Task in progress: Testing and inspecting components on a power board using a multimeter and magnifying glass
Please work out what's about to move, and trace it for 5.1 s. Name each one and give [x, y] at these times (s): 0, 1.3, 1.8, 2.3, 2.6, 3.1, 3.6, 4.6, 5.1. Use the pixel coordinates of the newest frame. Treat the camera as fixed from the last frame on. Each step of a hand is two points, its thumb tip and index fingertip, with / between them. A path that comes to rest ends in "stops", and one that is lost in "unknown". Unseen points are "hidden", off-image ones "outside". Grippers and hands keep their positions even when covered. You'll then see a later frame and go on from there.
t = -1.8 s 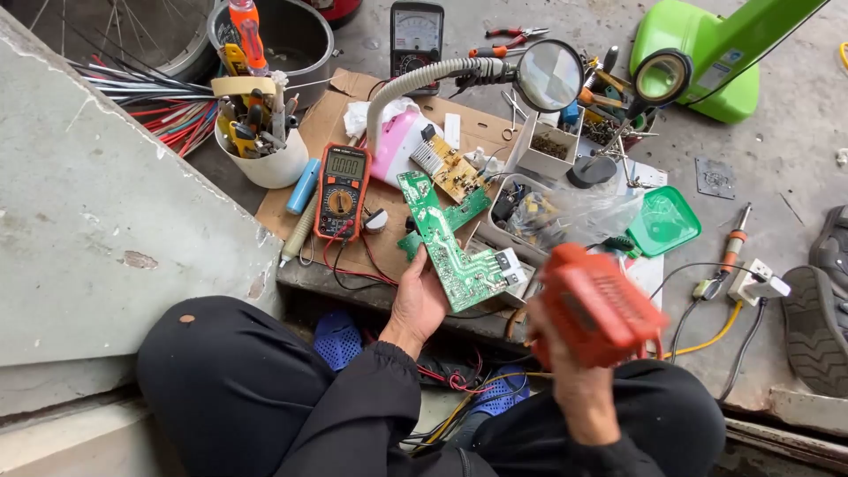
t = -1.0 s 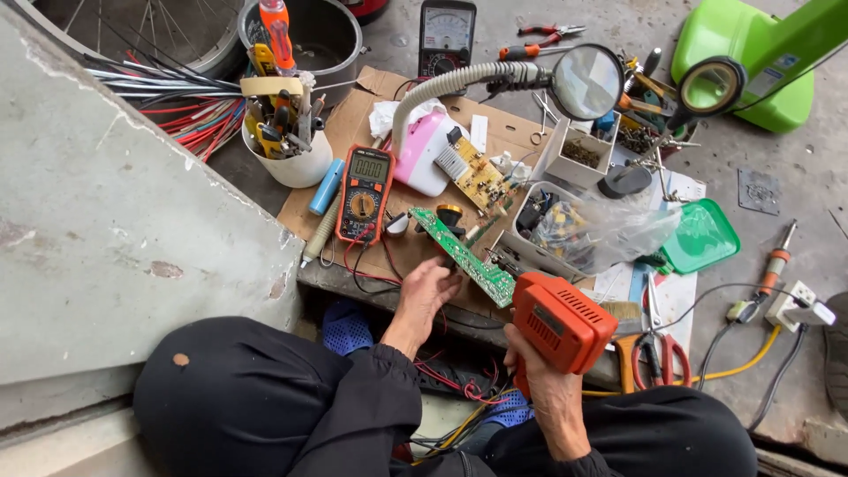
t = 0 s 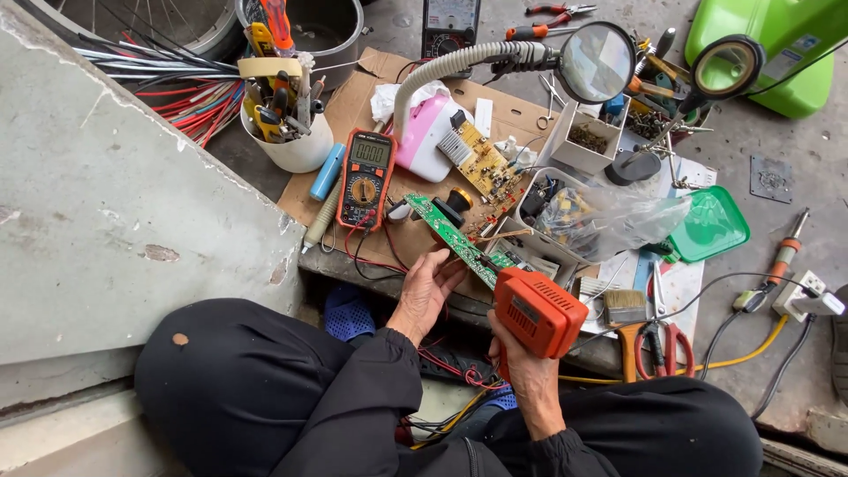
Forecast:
right hand: [495, 319]/[497, 312] [490, 323]/[490, 325] [489, 320]/[489, 322] [488, 321]/[489, 323] [489, 321]/[489, 322] [490, 319]/[490, 326] [491, 320]/[491, 317] [485, 330]/[487, 327] [489, 326]/[484, 324]

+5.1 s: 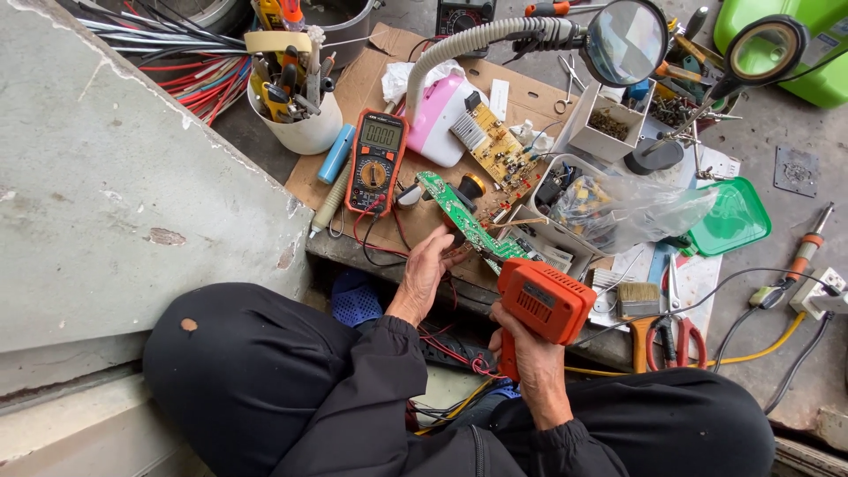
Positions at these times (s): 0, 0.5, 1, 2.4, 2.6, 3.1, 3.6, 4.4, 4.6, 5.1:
L-shaped green and yellow power board: [468, 225] [465, 223] [465, 222] [487, 233] stops
orange soldering gun: [545, 302] [538, 293] [535, 287] [740, 310] outside [742, 342] [752, 341] [784, 342] stops
small black box capacitor: hidden hidden hidden [427, 238] [432, 239] [418, 267] [462, 266] [465, 270] [448, 261] [442, 214]
left hand: [448, 238]/[464, 225] [451, 238]/[460, 231] [452, 239]/[458, 230] [423, 233]/[409, 231] [430, 243]/[415, 235] [419, 275]/[402, 259] [472, 287]/[454, 252] [474, 297]/[457, 251] [463, 283]/[440, 244] [435, 225]/[429, 196]
right hand: [500, 311]/[495, 309] [495, 300]/[497, 300] [493, 295]/[493, 292] [777, 307]/[802, 311] outside [728, 363]/[751, 374] [747, 364]/[753, 380] [613, 215]/[613, 198] [598, 187]/[593, 183] [746, 342]/[758, 327]

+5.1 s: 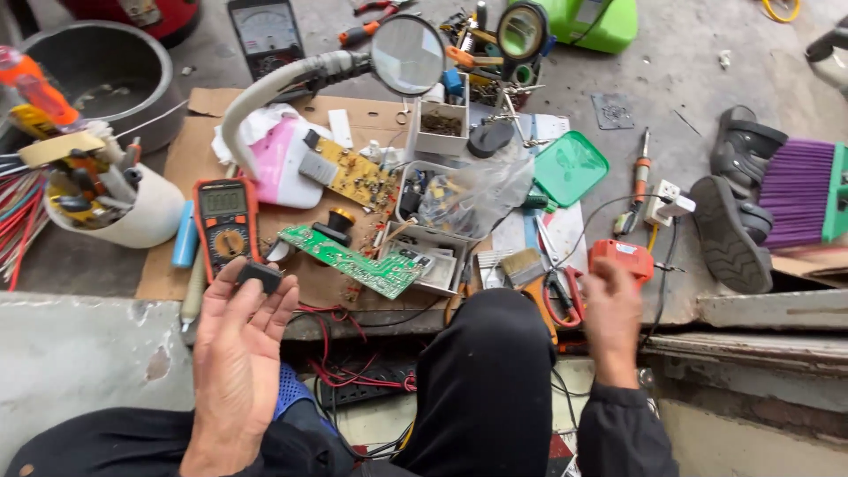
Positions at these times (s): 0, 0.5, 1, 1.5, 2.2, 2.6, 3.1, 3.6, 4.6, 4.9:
small black box capacitor: [260, 277] [311, 287] [330, 310] [299, 336] [156, 111] [159, 99] [161, 98] [176, 124] [173, 130] [168, 119]
orange-handled needle-nose pliers: [460, 294] [460, 294] [460, 290] [474, 297] [362, 149] [317, 172] [268, 197] [282, 200] [284, 200] [284, 206]
left hand: [251, 293]/[242, 262] [286, 295]/[285, 275] [338, 330]/[325, 294] [300, 345]/[305, 318] [167, 124]/[181, 85] [154, 114]/[183, 90] [126, 93]/[194, 76] [143, 117]/[215, 110] [146, 126]/[212, 117] [136, 124]/[195, 104]
right hand: [588, 279]/[594, 262] [467, 310]/[486, 293] [441, 315]/[470, 288] [477, 299]/[481, 300] [338, 157]/[323, 147] [309, 180]/[292, 208] [263, 210]/[239, 217] [275, 209]/[253, 224] [278, 207]/[271, 236] [279, 216]/[261, 232]

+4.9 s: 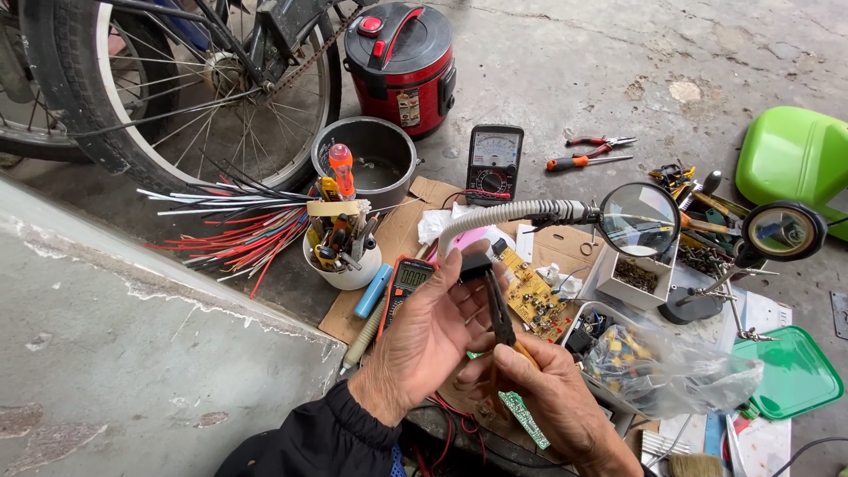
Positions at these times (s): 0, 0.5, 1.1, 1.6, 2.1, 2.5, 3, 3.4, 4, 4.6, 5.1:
L-shaped green and yellow power board: [517, 408] [517, 408] [517, 408] [517, 408] [517, 408] [517, 408] [517, 408] [505, 397] [522, 431] outside [532, 473]
small black box capacitor: [474, 266] [485, 269] [486, 274] [490, 276] [424, 382] [407, 386] [403, 399] stops
orange-handled needle-nose pliers: [505, 337] [495, 339] [490, 338] [500, 342] [750, 327] [811, 455] [758, 445] [747, 445] [714, 420] [710, 471] [710, 471]
left hand: [448, 260]/[482, 245] [463, 265]/[487, 255] [458, 265]/[489, 263] [463, 268]/[488, 269] [428, 377]/[417, 358] [405, 384]/[386, 368] [477, 396]/[478, 386] [500, 382]/[503, 380] [524, 427]/[513, 394] outside/[531, 458] outside/[427, 418]
right hand: [502, 348]/[475, 349] [490, 355]/[466, 365] [492, 353]/[483, 376] [501, 357]/[470, 371] [732, 330]/[698, 331] [814, 461]/[788, 470] [767, 451]/[740, 464] [762, 439]/[739, 460] [713, 422]/[725, 411] [598, 426]/[582, 428] [618, 462]/[600, 451]

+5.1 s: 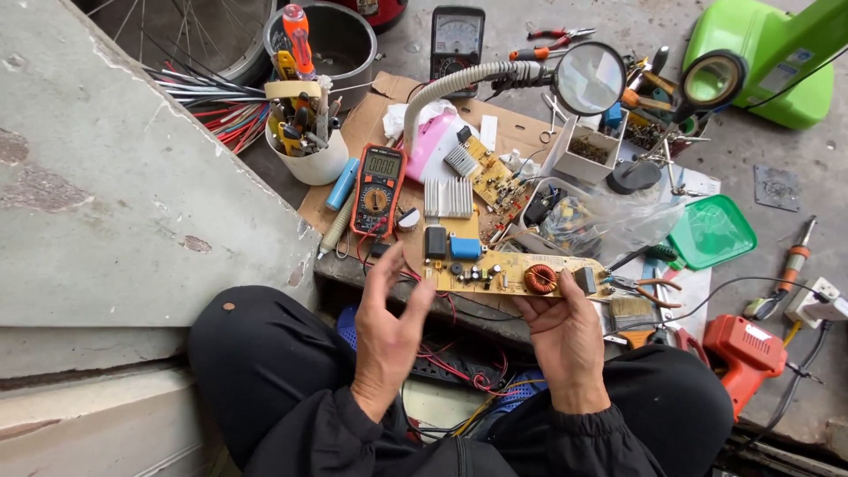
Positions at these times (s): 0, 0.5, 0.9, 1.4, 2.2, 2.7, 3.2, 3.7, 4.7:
L-shaped green and yellow power board: [493, 269] [459, 283] [454, 283] [451, 284] [447, 284] [442, 289] [451, 294] [452, 294] [458, 295]
left hand: [431, 288]/[403, 245] [424, 291]/[432, 277] [426, 290]/[432, 281] [425, 290]/[431, 281] [434, 303]/[417, 281] [441, 308]/[402, 278] [433, 305]/[409, 284] [431, 303]/[413, 285] [427, 310]/[418, 294]
right hand: [566, 276]/[552, 271] [528, 291]/[510, 283] [520, 289]/[501, 286] [518, 290]/[500, 287] [514, 294]/[495, 292] [494, 304]/[479, 292] [486, 309]/[474, 299] [488, 309]/[476, 297] [489, 308]/[485, 296]

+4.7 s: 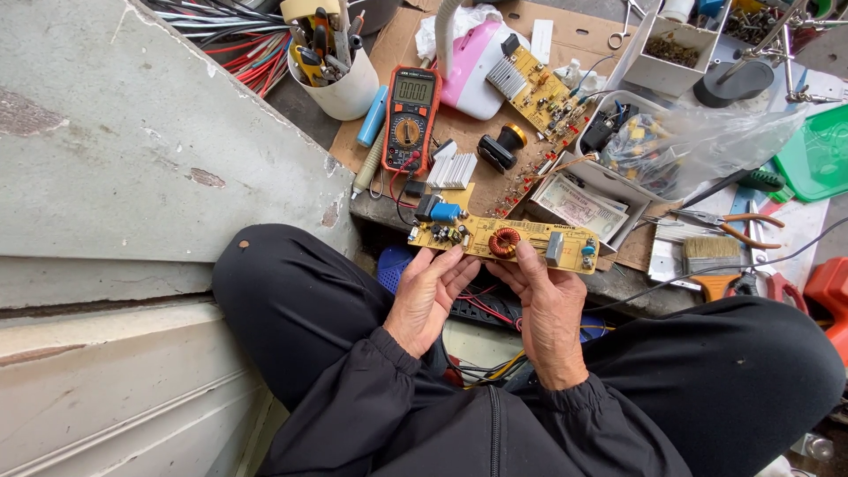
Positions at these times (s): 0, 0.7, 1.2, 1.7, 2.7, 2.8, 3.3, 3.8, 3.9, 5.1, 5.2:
left hand: [457, 252]/[450, 235] [458, 251]/[445, 234] [458, 251]/[452, 232] [464, 252]/[464, 238] [455, 249]/[449, 220] [445, 253]/[453, 230] [446, 253]/[453, 234] [446, 253]/[455, 244] [442, 250]/[452, 244] [440, 230]/[442, 235] [438, 231]/[442, 235]
right hand: [525, 249]/[521, 235] [521, 251]/[512, 241] [529, 252]/[514, 241] [549, 248]/[525, 237] [529, 258]/[524, 248] [529, 260]/[519, 245] [533, 254]/[513, 243] [539, 252]/[521, 243] [539, 252]/[520, 244] [517, 260]/[509, 252] [517, 260]/[508, 252]

